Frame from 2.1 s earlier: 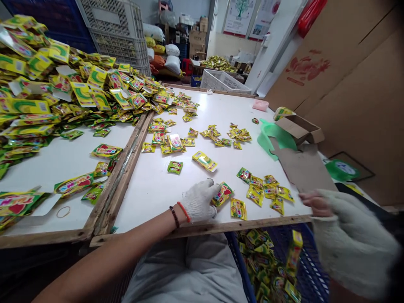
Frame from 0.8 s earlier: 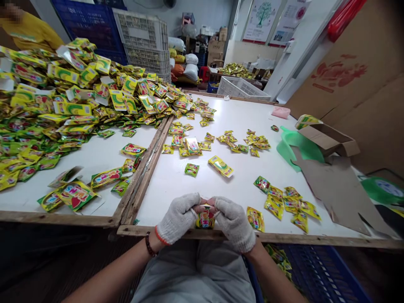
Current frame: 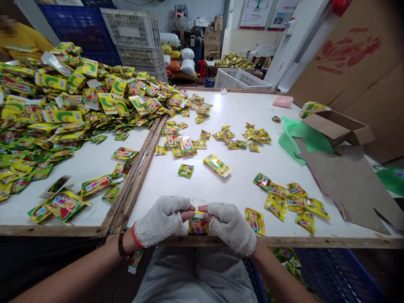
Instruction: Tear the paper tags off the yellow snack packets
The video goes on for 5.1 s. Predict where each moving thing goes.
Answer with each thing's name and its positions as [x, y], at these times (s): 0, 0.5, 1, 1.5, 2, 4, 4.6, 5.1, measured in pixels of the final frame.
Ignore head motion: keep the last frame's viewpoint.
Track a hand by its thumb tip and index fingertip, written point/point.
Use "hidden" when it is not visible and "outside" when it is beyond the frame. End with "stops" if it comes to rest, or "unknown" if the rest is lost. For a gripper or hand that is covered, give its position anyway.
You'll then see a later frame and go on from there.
yellow snack box: [217, 165] [217, 165] [223, 167] [202, 206] [195, 218] hidden hidden hidden
left hand: [194, 212]/[195, 216] [194, 233]/[193, 233] [218, 170]/[224, 166] [199, 197]/[196, 185] [190, 207]/[191, 199] [191, 149]/[192, 143] [142, 131]/[144, 120] [166, 131]/[163, 124]
right hand: [205, 215]/[196, 211] [208, 229]/[195, 214] [296, 219]/[291, 215] [212, 201]/[213, 193] [201, 204]/[196, 195] unknown

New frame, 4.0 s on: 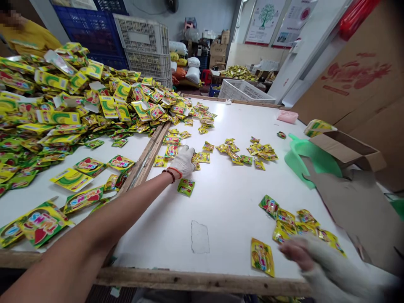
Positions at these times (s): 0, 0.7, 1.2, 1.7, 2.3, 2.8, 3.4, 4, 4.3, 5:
yellow snack box: [186, 155] hidden hidden hidden [156, 223] stops
yellow snack box: hidden hidden hidden hidden hidden hidden [35, 186] [35, 186] [35, 186] [119, 220]
yellow snack box: [43, 223] [43, 223] [43, 223] [43, 223] [43, 223] [43, 223] [43, 223] [55, 228] [61, 230] hidden
yellow snack box: [83, 199] [83, 199] [83, 199] [83, 199] [83, 199] [83, 199] [83, 199] [91, 199] [83, 197] [160, 191]
yellow snack box: [120, 163] [120, 163] [120, 163] [120, 163] [120, 163] [120, 163] [103, 165] [169, 171] stops
left hand: [194, 163]/[195, 156] [142, 142]/[145, 130] [168, 141]/[165, 133] [117, 171]/[127, 160] [87, 181]/[81, 163] [88, 181]/[85, 155] [42, 223]/[64, 202] unknown

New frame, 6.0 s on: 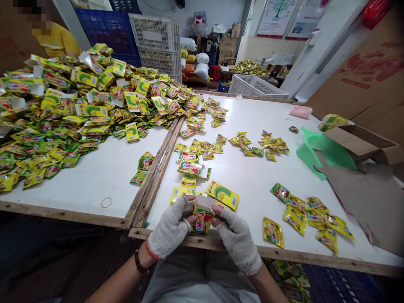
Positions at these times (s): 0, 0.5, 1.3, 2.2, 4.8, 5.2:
yellow snack box: [223, 194] [223, 194] [223, 194] [223, 194] hidden [237, 229]
left hand: [195, 216]/[197, 199] [194, 212]/[196, 199] [195, 214]/[200, 215] [190, 234]/[195, 234] unknown
right hand: [217, 219]/[212, 208] [207, 211]/[202, 198] [207, 216]/[197, 214] [208, 230]/[194, 219] unknown

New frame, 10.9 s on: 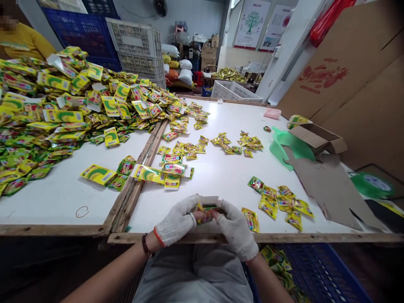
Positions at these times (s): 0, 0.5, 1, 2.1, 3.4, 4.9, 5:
yellow snack box: [207, 210] [201, 216] [199, 220] [307, 272] hidden hidden hidden
yellow snack box: [175, 169] [175, 169] [175, 169] [179, 169] [200, 216] hidden hidden
left hand: [205, 214]/[208, 203] [200, 209]/[202, 206] [200, 208]/[203, 211] [176, 172]/[182, 160] [197, 203]/[199, 200] [180, 185]/[175, 176] [176, 185]/[175, 179]
right hand: [213, 212]/[210, 201] [212, 210]/[208, 207] [207, 209]/[201, 211] [313, 212]/[308, 211] [210, 207]/[207, 208] unknown

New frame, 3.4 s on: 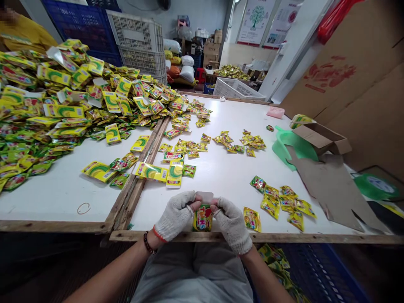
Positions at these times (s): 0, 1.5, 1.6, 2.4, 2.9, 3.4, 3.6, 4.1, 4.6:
yellow snack box: [175, 173] [177, 170] [176, 169] [205, 213] [205, 215] [209, 214] [210, 215] [211, 216] [211, 220]
left hand: [200, 202]/[202, 199] [182, 183]/[177, 173] [179, 183]/[177, 177] [200, 207]/[197, 197] [202, 206]/[201, 198] [204, 206]/[205, 204] [207, 205]/[207, 203] [207, 203]/[208, 205] [204, 215]/[206, 221]

